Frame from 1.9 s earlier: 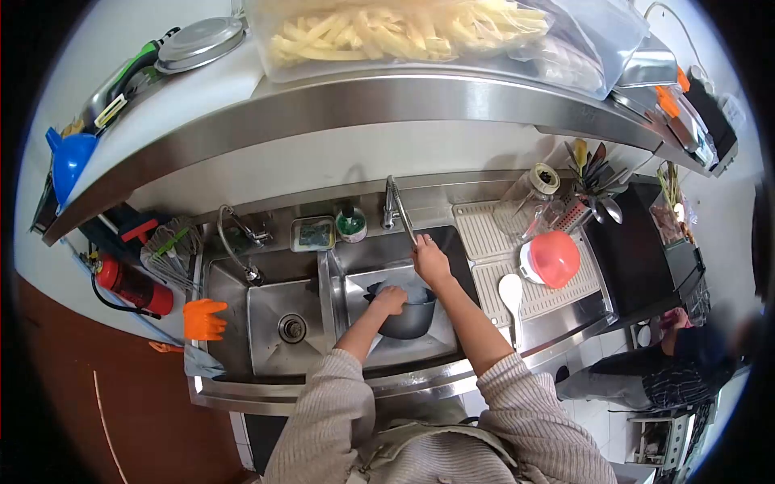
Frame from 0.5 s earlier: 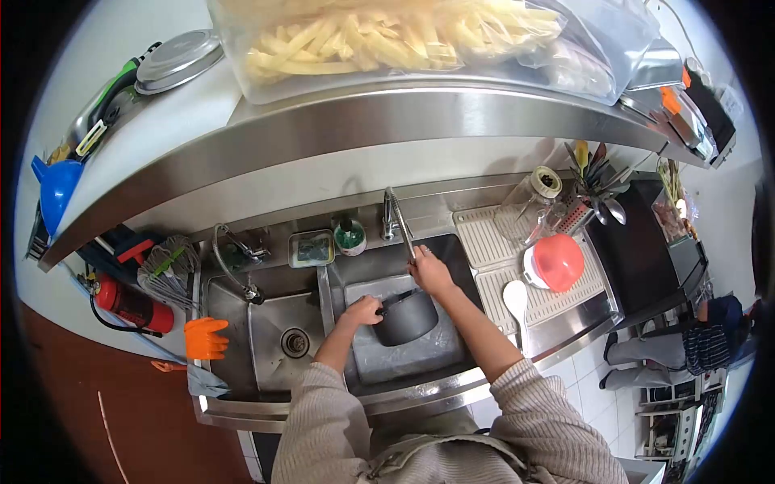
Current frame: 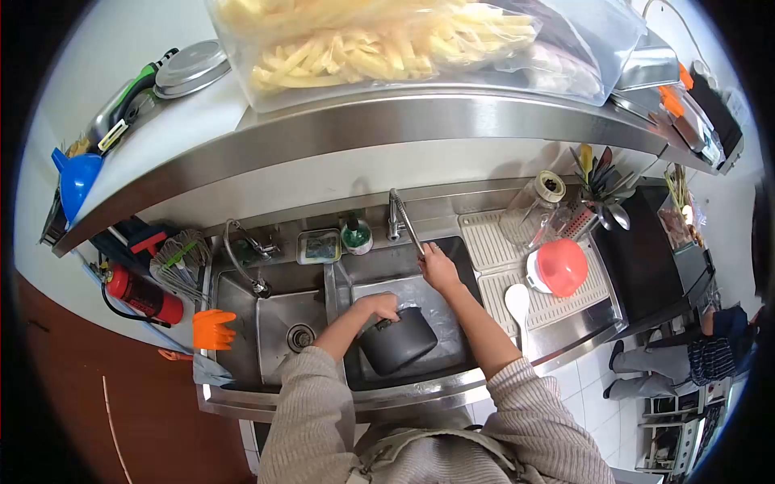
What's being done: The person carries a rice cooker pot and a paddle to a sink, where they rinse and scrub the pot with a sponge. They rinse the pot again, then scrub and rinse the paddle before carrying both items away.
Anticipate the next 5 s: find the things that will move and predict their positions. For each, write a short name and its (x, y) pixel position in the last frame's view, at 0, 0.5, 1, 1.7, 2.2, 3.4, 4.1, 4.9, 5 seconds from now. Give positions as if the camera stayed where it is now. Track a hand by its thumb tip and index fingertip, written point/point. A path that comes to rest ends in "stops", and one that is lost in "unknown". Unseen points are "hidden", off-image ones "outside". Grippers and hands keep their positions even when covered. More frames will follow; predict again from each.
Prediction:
dark rice cooker pot: (397, 340) (401, 332) (362, 334) (346, 357) (349, 357) (351, 330) (324, 345) (320, 364) (321, 366)
left hand: (395, 316)/(386, 312) (396, 327)/(386, 319) (347, 339)/(349, 319) (305, 387)/(309, 384) (319, 379)/(325, 374) (283, 322)/(302, 315) (333, 378)/(328, 362) (333, 422)/(337, 406) (332, 423)/(337, 408)
right hand: (421, 260)/(426, 242) (421, 258)/(424, 244) (411, 265)/(416, 253) (408, 275)/(414, 265) (408, 279)/(410, 267) (428, 271)/(432, 258) (423, 274)/(426, 262) (424, 235)/(414, 241) (419, 234)/(410, 241)

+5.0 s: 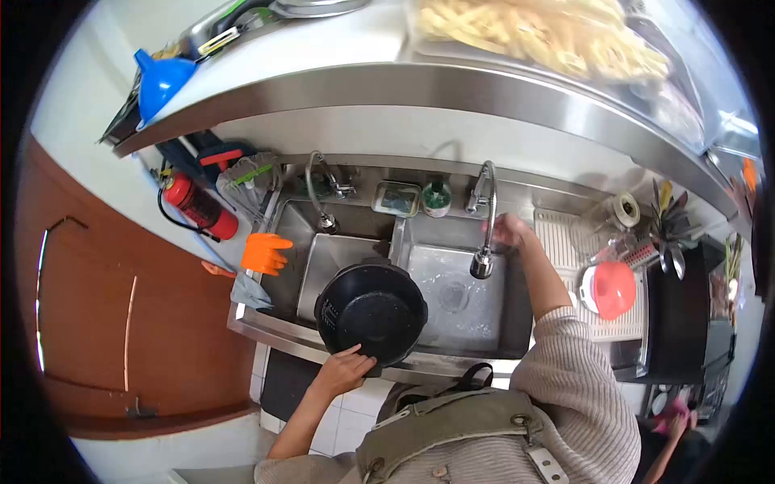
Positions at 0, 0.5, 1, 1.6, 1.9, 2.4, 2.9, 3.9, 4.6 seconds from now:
yellow and green sponge: (398, 198) (398, 198) (398, 198) (390, 185) (352, 275) (387, 297) (395, 301) hidden (409, 279)
left hand: (361, 372)/(373, 358) (364, 377)/(372, 369) (352, 367)/(360, 360) (342, 359)/(348, 353) (345, 357)/(351, 353) (347, 357)/(355, 351) (355, 359)/(362, 353) (367, 362)/(364, 350) (367, 360)/(366, 349)
right hand: (496, 214)/(486, 219) (515, 170)/(513, 168) (392, 198)/(389, 190) (393, 188)/(398, 173) (363, 272)/(349, 261) (378, 318)/(377, 307) (395, 322)/(385, 309) (406, 328)/(409, 322) (396, 300)/(396, 285)

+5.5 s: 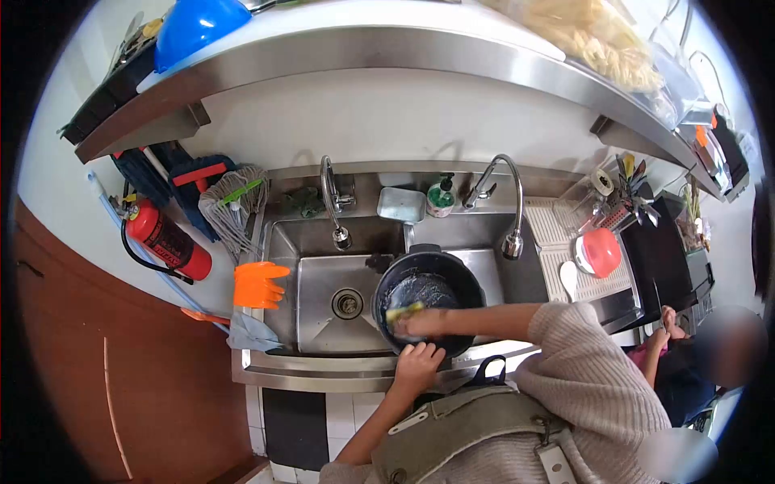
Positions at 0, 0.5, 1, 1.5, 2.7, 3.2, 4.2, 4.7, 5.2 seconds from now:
dark rice cooker pot: (429, 302) (425, 303) (417, 298) (424, 297) (430, 295) (432, 298) (420, 287) (394, 277) (402, 290)
yellow and green sponge: (404, 315) hidden hidden hidden hidden (430, 271) (450, 316) (418, 264) (419, 250)
left hand: (437, 360)/(440, 352) (436, 366)/(438, 348) (424, 358)/(422, 347) (433, 350)/(434, 344) (434, 353)/(436, 342) (432, 353)/(435, 340) (423, 347)/(420, 334) (390, 281)/(376, 289) (365, 295)/(360, 302)
right hand: (410, 330)/(398, 329) (447, 339)/(445, 334) (443, 350)/(442, 344) (456, 290)/(455, 279) (426, 333)/(423, 329) (429, 291)/(425, 284) (455, 314)/(454, 307) (431, 258)/(429, 264) (410, 243)/(399, 250)

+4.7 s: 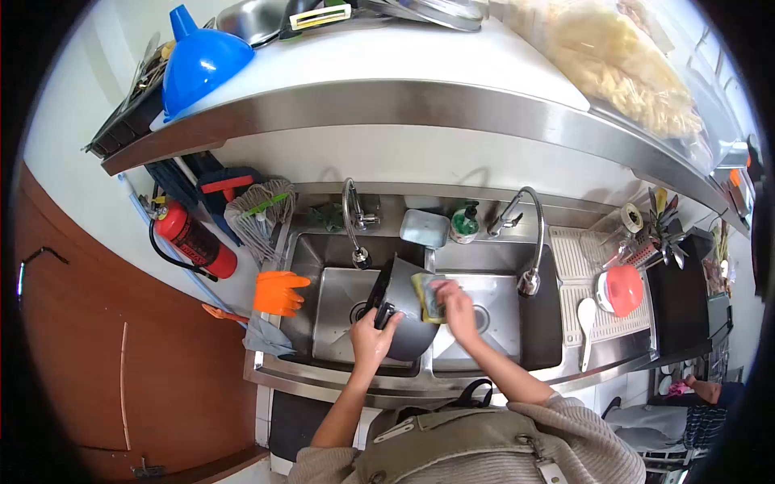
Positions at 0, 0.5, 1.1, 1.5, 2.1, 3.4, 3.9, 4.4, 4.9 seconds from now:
dark rice cooker pot: (403, 307) (409, 322) (412, 311) (409, 322) (411, 312) (369, 322) (373, 319) (347, 307) (350, 312)
yellow and green sponge: (429, 296) (436, 277) (438, 271) (441, 266) (446, 268) (407, 292) (431, 301) (454, 329) (473, 331)
left hand: (398, 311)/(385, 316) (373, 323)/(368, 327) (355, 337)/(364, 314) (379, 367)/(383, 333) (382, 346)/(389, 315) (347, 358)/(345, 340) (366, 317)/(357, 314) (368, 330)/(364, 319) (381, 344)/(377, 327)
right hand: (442, 292)/(440, 297) (427, 270)/(416, 275) (468, 280)/(451, 276) (448, 263)/(432, 246) (455, 281)/(443, 253) (408, 292)/(397, 278) (440, 292)/(427, 281) (465, 318)/(449, 314) (474, 326)/(476, 325)

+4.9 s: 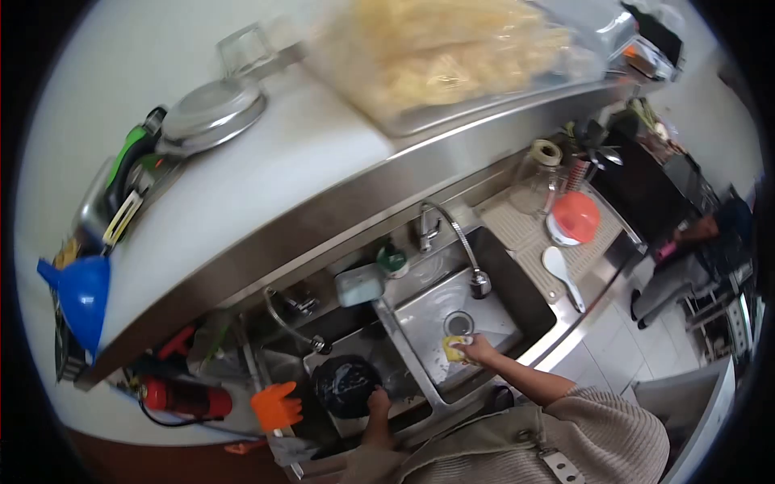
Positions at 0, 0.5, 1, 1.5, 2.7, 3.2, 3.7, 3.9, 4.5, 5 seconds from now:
white rice paddle: (561, 272) (561, 272) (561, 268) (558, 275) (429, 348) (423, 348) (421, 342) (416, 312) (371, 379) (363, 398)
yellow and green sponge: (455, 348) (478, 348) (489, 349) (490, 336) (446, 316) (416, 318) (421, 326) (422, 329) (429, 350) (351, 285)
left hand: (389, 397)/(377, 385) (432, 332)/(426, 329) (585, 291)/(571, 298) (558, 287)/(559, 284) (431, 374)/(437, 371) (424, 380)/(432, 378) (424, 366)/(428, 368) (428, 350)/(412, 351) (357, 379)/(355, 378) (347, 400)/(349, 389)
right hand: (453, 344)/(455, 341) (483, 343)/(477, 338) (495, 342)/(488, 343) (504, 329)/(497, 334) (442, 310)/(431, 301) (422, 310)/(407, 312) (425, 307)/(416, 322) (419, 312)/(409, 327) (424, 363)/(422, 356) (331, 284)/(321, 265)

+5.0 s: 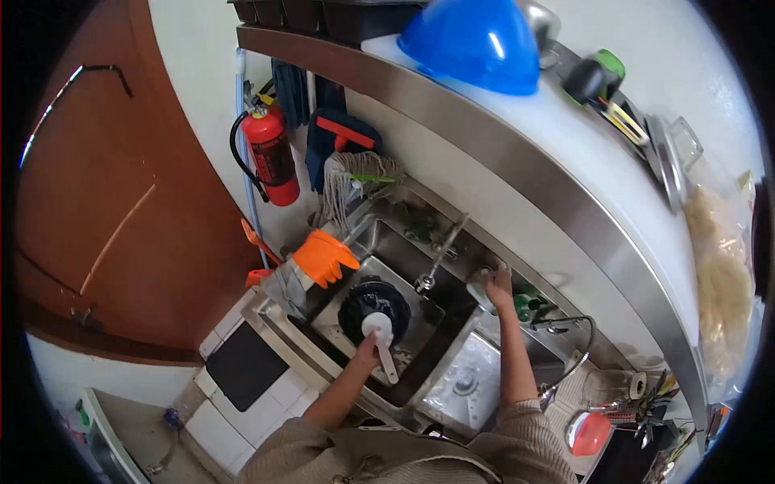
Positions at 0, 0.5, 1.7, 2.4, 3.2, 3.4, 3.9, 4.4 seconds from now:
white rice paddle: (381, 340) (358, 322) (414, 319) (410, 309) (406, 302) (403, 317) (392, 304) (392, 286)
left hand: (373, 328)/(382, 323) (361, 312)/(368, 313) (410, 306)/(416, 302) (407, 293)/(413, 293) (395, 300)/(398, 300) (395, 306)/(397, 306) (383, 287)/(380, 285) (378, 275)/(375, 273)
right hand: (486, 269)/(498, 252) (443, 276)/(436, 275) (412, 336)/(406, 342) (406, 343)/(420, 326) (412, 314)/(406, 316) (407, 328)/(402, 337) (418, 325)/(417, 323) (419, 309)/(419, 310)

